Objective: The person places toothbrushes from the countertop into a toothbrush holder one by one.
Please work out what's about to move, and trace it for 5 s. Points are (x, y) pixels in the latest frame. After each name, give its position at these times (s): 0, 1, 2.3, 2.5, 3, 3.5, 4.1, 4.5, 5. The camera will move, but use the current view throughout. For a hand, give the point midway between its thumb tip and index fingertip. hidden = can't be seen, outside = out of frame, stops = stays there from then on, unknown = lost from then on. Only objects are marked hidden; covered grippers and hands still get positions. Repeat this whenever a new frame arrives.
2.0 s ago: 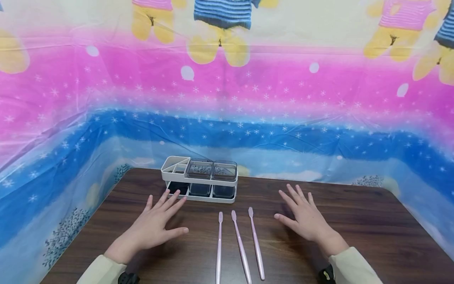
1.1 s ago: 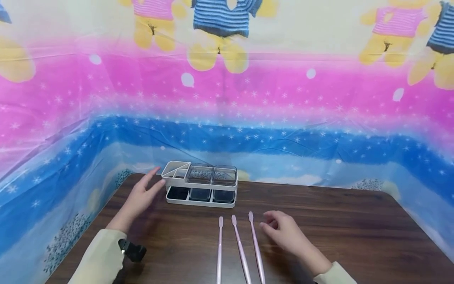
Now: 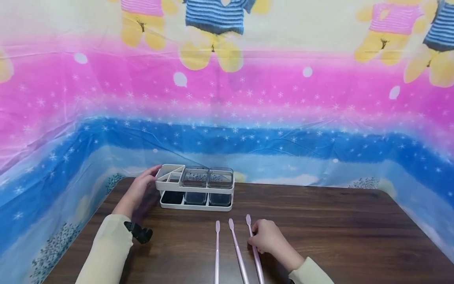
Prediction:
pink toothbrush: (255, 249) (239, 175) (185, 165) (183, 169) (179, 178) (177, 178) (174, 178) stops
right hand: (246, 233) (231, 160) (188, 155) (184, 157) (177, 165) (176, 165) (172, 166) (172, 167) (179, 157)

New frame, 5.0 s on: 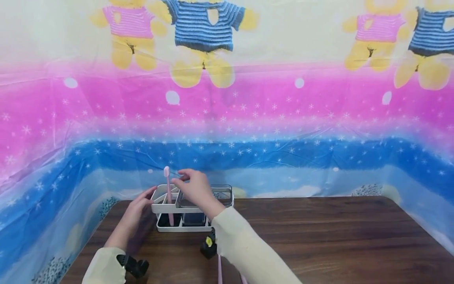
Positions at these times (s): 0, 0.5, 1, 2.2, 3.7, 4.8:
pink toothbrush: (244, 279) (244, 279) (244, 279) (240, 273) (223, 168) (181, 176)
right hand: (174, 174) (221, 186) (240, 242) (236, 265) (223, 149) (186, 161)

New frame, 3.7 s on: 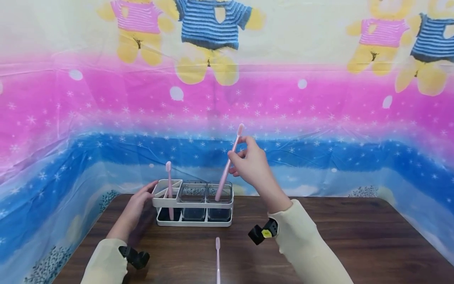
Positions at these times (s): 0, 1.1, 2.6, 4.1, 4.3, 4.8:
pink toothbrush: (228, 163) (185, 172) (177, 191) stops
right hand: (226, 146) (189, 156) (176, 174) (211, 178) (211, 202) (215, 248)

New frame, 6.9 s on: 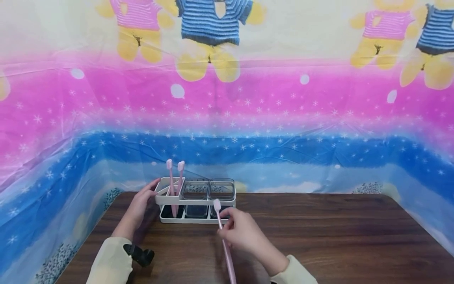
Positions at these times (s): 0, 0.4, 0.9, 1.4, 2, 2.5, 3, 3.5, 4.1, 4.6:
pink toothbrush: (225, 243) (220, 211) (208, 179) (197, 167) (181, 165) (178, 174) (174, 187) (175, 190) stops
right hand: (216, 221) (212, 193) (203, 164) (193, 154) (179, 152) (175, 160) (172, 172) (172, 179) (172, 181) (173, 183)

